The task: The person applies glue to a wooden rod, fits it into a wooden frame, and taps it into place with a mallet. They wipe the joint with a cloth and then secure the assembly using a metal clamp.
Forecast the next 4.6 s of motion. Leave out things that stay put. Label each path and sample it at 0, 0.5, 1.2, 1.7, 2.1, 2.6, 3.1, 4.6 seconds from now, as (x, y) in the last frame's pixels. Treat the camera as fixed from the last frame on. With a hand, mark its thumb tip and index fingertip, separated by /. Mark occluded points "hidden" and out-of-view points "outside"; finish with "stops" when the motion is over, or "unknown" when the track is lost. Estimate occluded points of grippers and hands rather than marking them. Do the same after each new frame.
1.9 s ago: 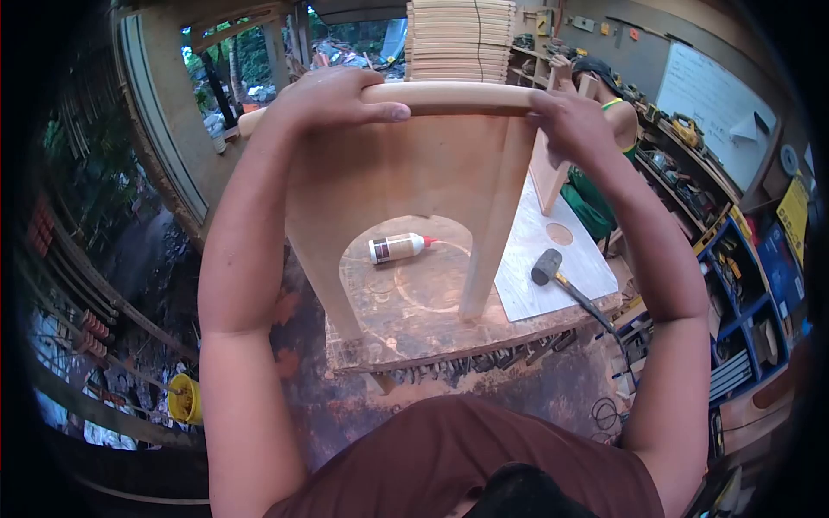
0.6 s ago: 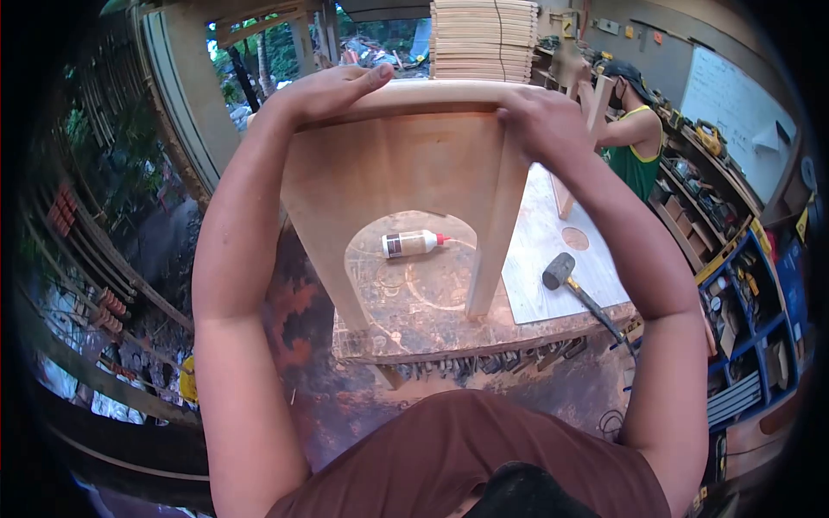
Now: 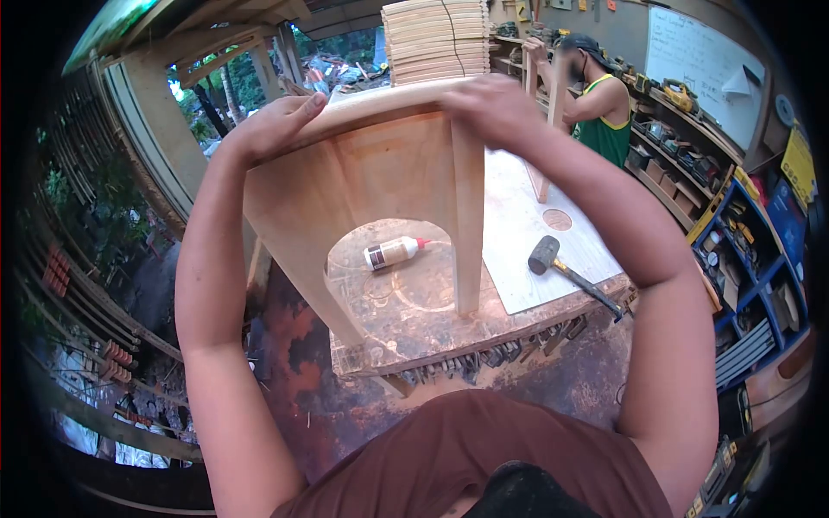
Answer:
arched wooden frame with rounded rod: (373, 184) (384, 184) (388, 189) (362, 200) (296, 208) (245, 277) (230, 304) (387, 175)
grayish-white cloth: hidden (539, 152) (547, 264) (545, 313) (528, 302) (431, 309) (340, 355) (614, 264)
left hand: (323, 92)/(317, 107) (330, 98)/(321, 112) (338, 122)/(319, 124) (312, 172)/(304, 131) (252, 182)/(238, 159) (202, 273)/(177, 259) (172, 276)/(187, 281) (348, 170)/(331, 233)
right hand: (465, 107)/(452, 100) (517, 115)/(526, 109) (555, 122)/(565, 117) (534, 294)/(537, 295) (511, 282)/(508, 279) (403, 301)/(388, 292) (300, 354)/(259, 291) (606, 239)/(599, 243)

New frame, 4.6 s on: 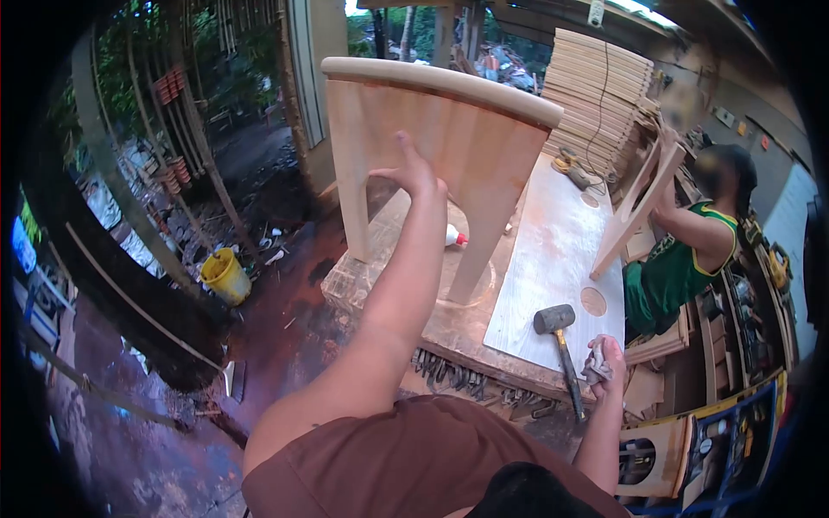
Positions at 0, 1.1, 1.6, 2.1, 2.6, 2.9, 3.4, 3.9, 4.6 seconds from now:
arched wooden frame with rounded rod: (438, 153) (436, 154) (413, 148) (418, 147) (413, 147) (418, 147) (454, 156) stops
grayish-white cloth: (597, 365) (534, 182) (515, 154) (513, 157) (564, 176) (589, 187) (549, 174) (543, 172) (550, 175)
left hand: (403, 129)/(374, 173) (468, 78)/(452, 80) (467, 81)/(446, 81) (467, 84)/(450, 80) (466, 90)/(451, 78) (464, 92)/(457, 71) (469, 86)/(461, 78) stops
right hand: (606, 336)/(598, 336) (537, 145)/(545, 139) (514, 111)/(520, 106) (516, 112)/(518, 107) (506, 114)/(505, 108) (593, 152)/(597, 149) (560, 146)/(558, 144) (547, 149)/(539, 145) (558, 149)/(558, 141)

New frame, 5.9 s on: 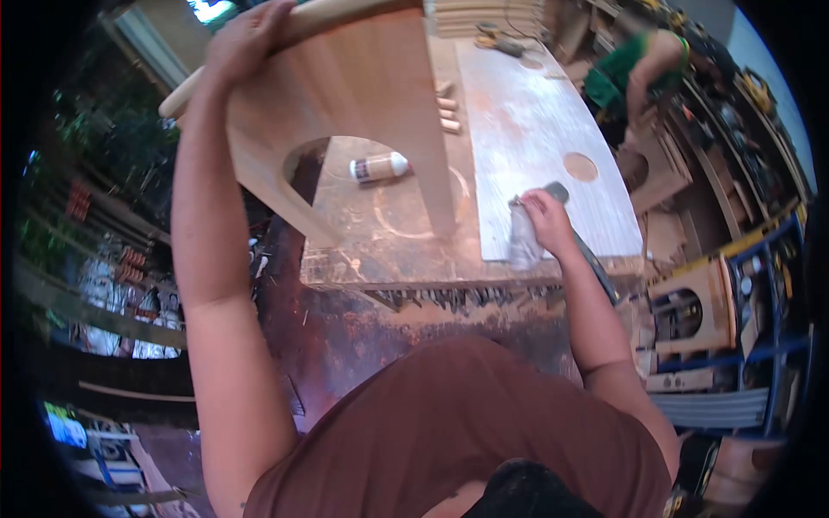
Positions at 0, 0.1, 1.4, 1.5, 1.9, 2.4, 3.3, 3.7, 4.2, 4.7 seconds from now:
arched wooden frame with rounded rod: (326, 93) (333, 101) (322, 98) (314, 99) (305, 102) (274, 109) (222, 150) (191, 169) (183, 198) (184, 186)
grayish-white cloth: (522, 240) (510, 244) (448, 30) (452, 26) (485, 39) (585, 104) (167, 47) (152, 125) (183, 166) (139, 43)
left hand: (279, 4)/(287, 7) (281, 6)/(288, 7) (296, 9)/(288, 16) (297, 7)/(288, 16) (295, 9)/(288, 16) (198, 102)/(192, 80) (196, 134)/(212, 108) (196, 139)/(212, 112) (195, 160)/(198, 118) (183, 215)/(175, 163)
right hand: (525, 201)/(523, 198) (528, 214)/(524, 212) (430, 29)/(439, 24) (429, 25)/(437, 20) (466, 37)/(469, 33) (570, 76)/(555, 57) (146, 81)/(150, 56) (134, 159)/(127, 148) (151, 190)/(145, 182) (129, 62)/(145, 40)

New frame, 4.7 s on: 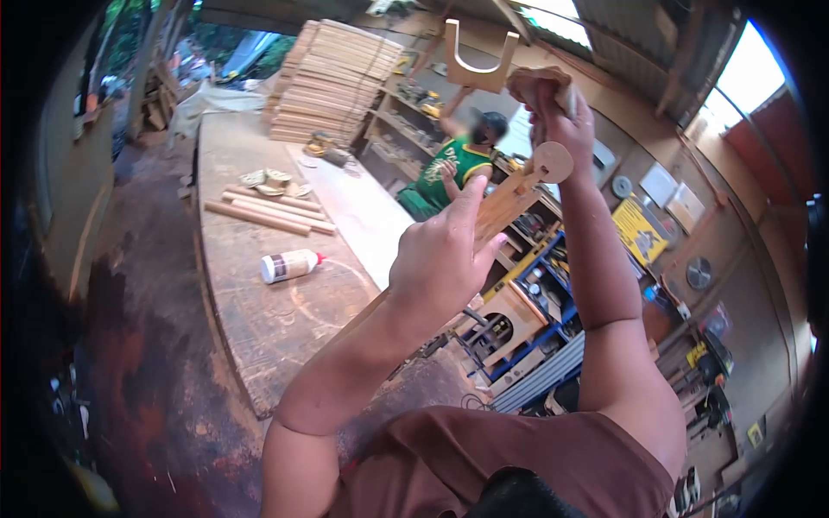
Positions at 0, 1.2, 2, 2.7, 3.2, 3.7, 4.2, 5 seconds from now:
arched wooden frame with rounded rod: (503, 210) (450, 199) (356, 186) (405, 180) (384, 181) (349, 165) (340, 160) (428, 187)
grayish-white cloth: (544, 88) hidden (410, 291) (405, 300) stops
metal F-clamp with yellow handle: hidden hidden hidden hidden hidden (417, 356) (426, 358) (532, 279)
left hand: (496, 236)/(475, 178) (379, 152)/(347, 75) (422, 84)/(376, 65) (458, 136)/(429, 108) (456, 122)/(426, 94) (435, 98)/(412, 66) (426, 92)/(405, 52) (459, 118)/(437, 97)
right hand: (538, 81)/(533, 80) (542, 123)/(546, 103) (434, 289)/(429, 278) (465, 387)/(461, 396) (469, 429)/(469, 430) (415, 359)/(414, 356) (429, 359)/(426, 358) (556, 228)/(546, 236)

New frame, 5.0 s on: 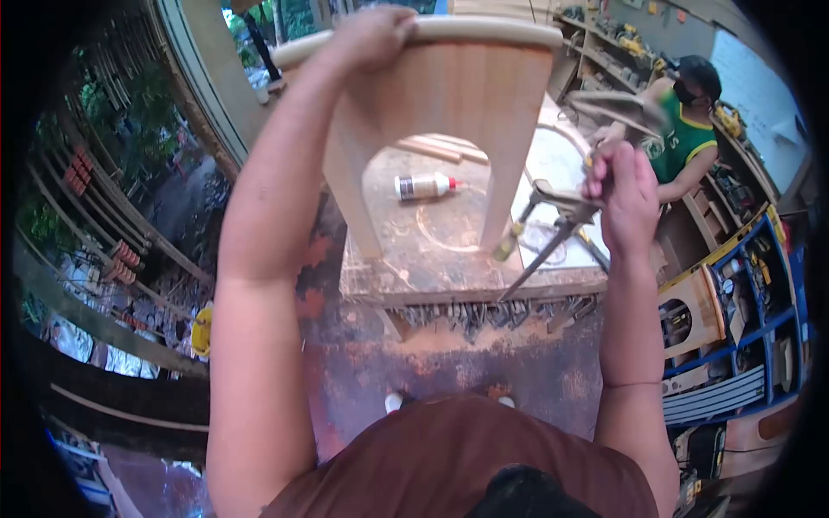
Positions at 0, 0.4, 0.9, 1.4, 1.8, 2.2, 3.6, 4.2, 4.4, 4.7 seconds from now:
arched wooden frame with rounded rod: (434, 101) (407, 97) (427, 97) (413, 101) (384, 105) (406, 94) (421, 101) (424, 99) (424, 98) (431, 95)
metal F-clamp with yellow handle: (567, 223) (484, 110) (480, 119) (481, 133) (481, 134) (481, 142) (488, 150) (493, 176) (483, 164) (488, 159)
left hand: (420, 24)/(410, 14) outside (468, 0)/(449, 16) outside/(446, 8) outside/(446, 4) outside/(444, 6) outside outside/(446, 7) outside/(447, 5) outside
right hand: (623, 140)/(605, 154) (485, 5)/(476, 27) (484, 37)/(468, 49) (487, 115)/(457, 95) (443, 141)/(438, 93) (465, 121)/(440, 100) (477, 138)/(454, 122) (466, 189)/(461, 153) (464, 157)/(449, 138) (458, 177)/(455, 142)

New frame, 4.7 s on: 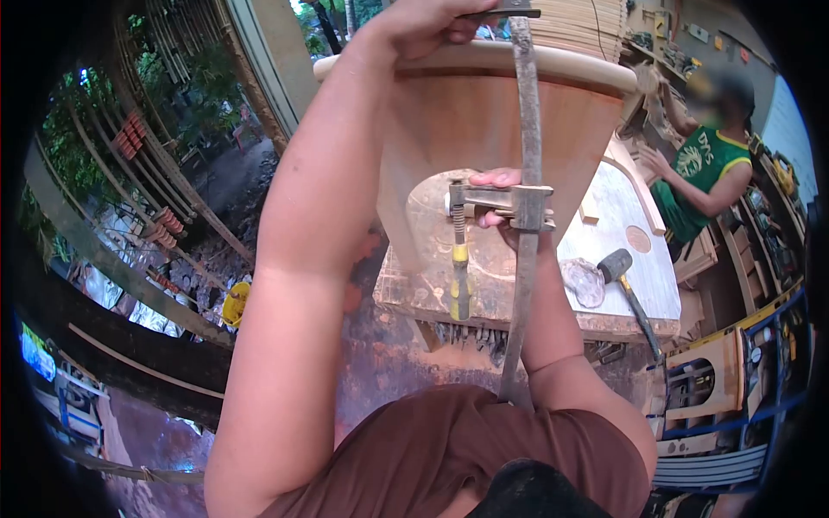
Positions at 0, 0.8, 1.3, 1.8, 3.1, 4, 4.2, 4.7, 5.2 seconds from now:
metal F-clamp with yellow handle: (530, 207) (521, 179) (516, 163) (515, 167) (509, 180) (514, 174) stops
left hand: outside/(492, 13) (510, 8)/(499, 27) (515, 18)/(507, 32) (499, 28)/(494, 40) (508, 28)/(511, 32) (507, 28)/(508, 32) (509, 27)/(508, 31) (507, 28)/(512, 35) (505, 27)/(503, 33)
right hand: (496, 219)/(499, 182) (539, 188)/(503, 187) (516, 186)/(502, 192) (513, 192)/(506, 197) (495, 206)/(489, 204) (501, 192)/(502, 190) (499, 194)/(498, 193) stops

